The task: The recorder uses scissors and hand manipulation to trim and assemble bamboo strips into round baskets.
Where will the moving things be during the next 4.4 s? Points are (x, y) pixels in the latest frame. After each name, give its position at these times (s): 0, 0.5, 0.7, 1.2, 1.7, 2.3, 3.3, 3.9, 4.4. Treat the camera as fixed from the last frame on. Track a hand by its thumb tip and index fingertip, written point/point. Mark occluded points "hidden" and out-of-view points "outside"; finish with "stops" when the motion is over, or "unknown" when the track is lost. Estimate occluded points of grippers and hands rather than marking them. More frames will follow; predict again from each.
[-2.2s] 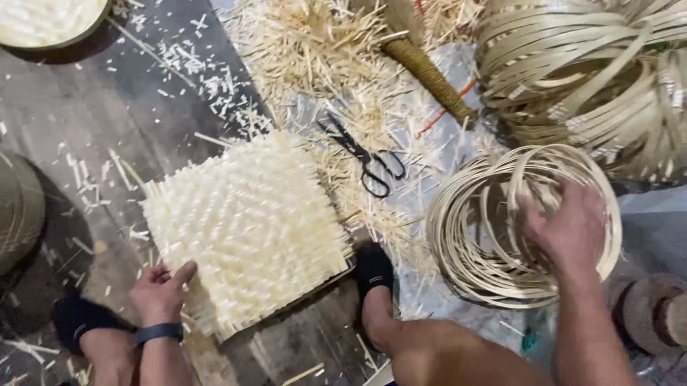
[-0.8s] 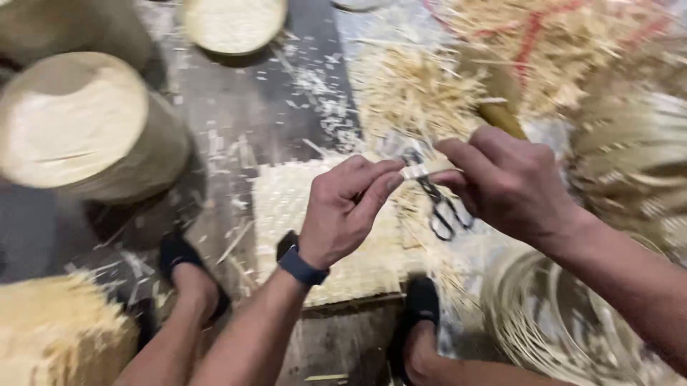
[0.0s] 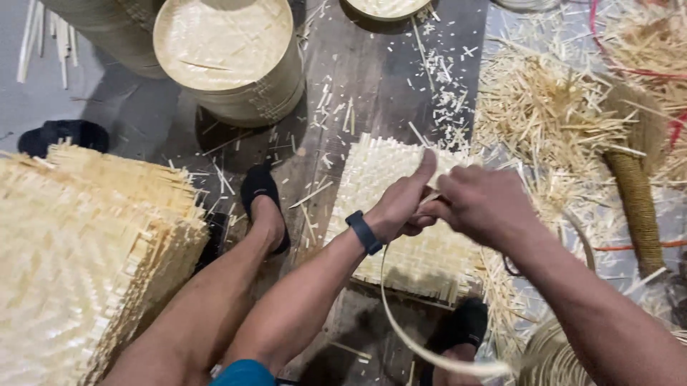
woven bamboo mat: (408, 231) (408, 231) (408, 231) (408, 231) (408, 231) (408, 231) (428, 188) (418, 196) (415, 202)
thin bamboo hoop: (485, 281) (432, 173) (415, 179) (403, 210) (401, 204) (406, 210) (420, 200) (413, 202) (409, 208)
left hand: (415, 149)/(408, 203) (334, 127)/(349, 139) (328, 125)/(331, 143) (339, 189)/(331, 182) (336, 199)/(331, 192) (342, 209)/(338, 201) (420, 141)/(420, 137) (416, 140)/(407, 148) (398, 134)/(392, 134)
right hand: (431, 203)/(457, 194) (543, 164)/(517, 153) (515, 169)/(501, 157) (468, 213)/(473, 201) (464, 211)/(472, 208) (470, 212)/(478, 211) (377, 251)/(389, 212) (435, 146)/(434, 152) (459, 165)/(452, 190)

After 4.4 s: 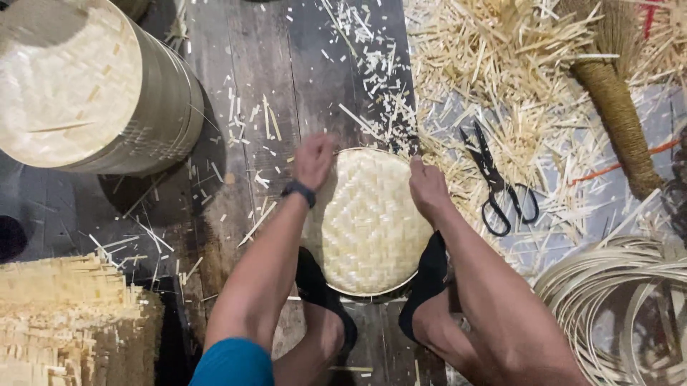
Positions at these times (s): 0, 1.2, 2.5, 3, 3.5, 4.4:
woven bamboo mat: (370, 222) (352, 225) (360, 317) (438, 247) (431, 280) (370, 169)
thin bamboo hoop: (370, 222) (351, 222) (369, 242) stops
black scissors: (495, 180) (495, 180) (487, 191) (466, 226) (445, 206) (446, 204)
left hand: (332, 139)/(330, 137) (265, 205)/(275, 213) (336, 200)/(319, 192) (378, 205)/(319, 210) (396, 208)/(335, 201) (409, 250)/(373, 196)
right hand: (416, 156)/(417, 183) (424, 196)/(416, 210) (484, 228)/(510, 215) (471, 254)/(495, 251) (474, 224)/(484, 223) (470, 230)/(483, 231)

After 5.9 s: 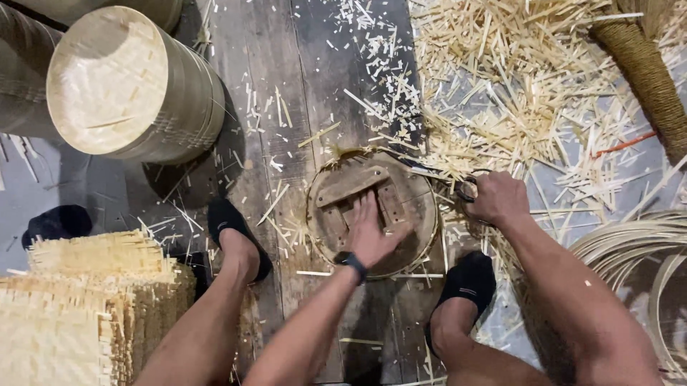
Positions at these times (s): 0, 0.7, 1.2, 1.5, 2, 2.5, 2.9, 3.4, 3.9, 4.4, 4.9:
woven bamboo mat: (346, 157) (345, 154) (369, 146) (389, 148) (343, 150) (363, 142) (376, 146) hidden hidden hidden hidden
thin bamboo hoop: (372, 214) (372, 213) (370, 214) (366, 213) (361, 212) (357, 210) (363, 212) (365, 208) (363, 210) (361, 209) (358, 212)
black scissors: (442, 175) (426, 166) (425, 165) (439, 172) (441, 173) (445, 167) (423, 160) (428, 161) (419, 159) (417, 161) (474, 156)
round wooden mold: (372, 214) (372, 213) (371, 213) (368, 212) (362, 212) (359, 210) (364, 211) (367, 208) (365, 209) stops
left hand: (411, 234)/(384, 190) (416, 223)/(373, 189) (407, 247)/(378, 195) (385, 261)/(382, 204) (385, 240)/(370, 189) (401, 215)/(357, 175) (403, 228)/(374, 177) (390, 244)/(394, 194) (368, 248)/(396, 214) (379, 252)/(403, 221) (357, 259)/(393, 243)
right hand: (469, 196)/(487, 203) (441, 189)/(474, 178) (436, 188)/(469, 181) (470, 183)/(487, 187) (471, 192)/(483, 188) (466, 182)/(480, 185) (457, 184)/(466, 175) (464, 170)/(468, 165) (443, 175)/(468, 179) (428, 176)/(468, 174) (494, 175)/(515, 187)

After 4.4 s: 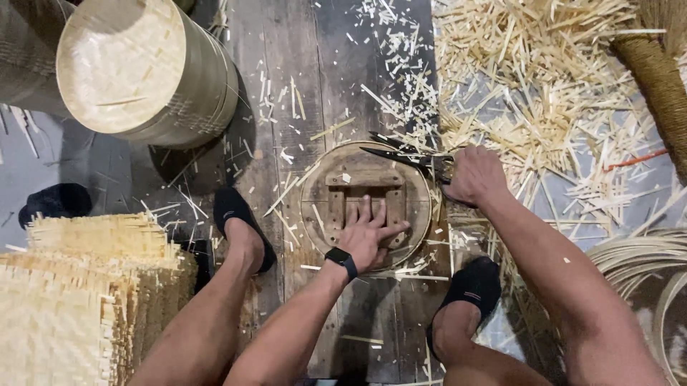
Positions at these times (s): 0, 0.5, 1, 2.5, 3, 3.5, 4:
thin bamboo hoop: (366, 207) (363, 210) (367, 206) (381, 226) (384, 220) stops
black scissors: (425, 161) (482, 159) (556, 199) (501, 176) stops
round wooden mold: (366, 207) (364, 210) (365, 207) (385, 228) (384, 221) stops
left hand: (383, 251)/(408, 220) (361, 257)/(397, 241) (399, 234)/(389, 212) (410, 164)/(397, 166) (354, 156)/(345, 161) (349, 163)/(345, 170) (324, 202)/(322, 202)
right hand: (435, 177)/(474, 176) (499, 179)/(519, 192) (553, 206)/(565, 205) (440, 211)/(442, 218) (433, 172)/(433, 158) (418, 156)/(415, 158) (443, 228)/(450, 228)

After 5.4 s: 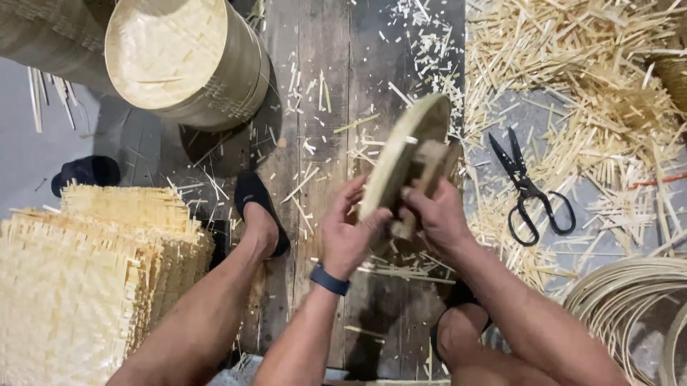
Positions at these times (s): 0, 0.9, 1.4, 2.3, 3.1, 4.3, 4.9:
woven bamboo mat: (391, 159) (378, 208) hidden hidden hidden hidden hidden
thin bamboo hoop: (406, 163) (378, 208) hidden hidden hidden hidden hidden
round wooden mold: (421, 166) (564, 214) (489, 209) (407, 193) (416, 196) hidden hidden
woven bamboo mat: hidden hidden (66, 280) (66, 280) (35, 262) (414, 201) (429, 202)
left hand: (388, 209)/(368, 187) (329, 238)/(335, 237) (326, 185)/(319, 150) (133, 333)/(91, 286) (58, 242)/(56, 225) (355, 194)/(347, 199) (376, 208)/(372, 209)
right hand: (403, 195)/(409, 186) (605, 258)/(589, 233) (527, 222)/(502, 197) (453, 236)/(439, 227) (463, 242)/(451, 247) (421, 231)/(432, 201) (413, 243)/(420, 206)

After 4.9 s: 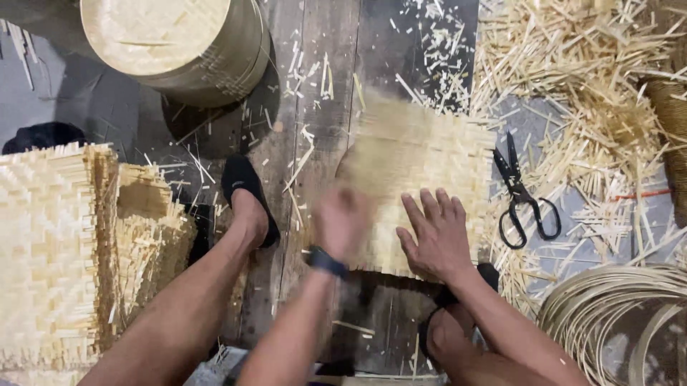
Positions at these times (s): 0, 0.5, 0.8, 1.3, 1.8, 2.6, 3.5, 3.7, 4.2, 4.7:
woven bamboo mat: (419, 188) (403, 189) stops
thin bamboo hoop: hidden hidden outside outside (595, 86) (424, 178) (403, 183) (403, 184) (404, 183) (408, 182)
left hand: (365, 194)/(361, 195) (330, 185)/(313, 185) (339, 181)/(322, 182) (332, 177)/(311, 180) (405, 139)/(460, 158) (324, 145)/(330, 160) (336, 181)/(330, 178) (337, 184)/(331, 174) (339, 184)/(333, 179) (343, 183)/(337, 177)
right hand: (401, 229)/(408, 192) (565, 234)/(606, 216) outside outside (604, 239)/(595, 232) (538, 132)/(530, 106) (473, 187)/(480, 176) (475, 187)/(479, 178) (475, 183)/(481, 179) (482, 182)/(484, 182)

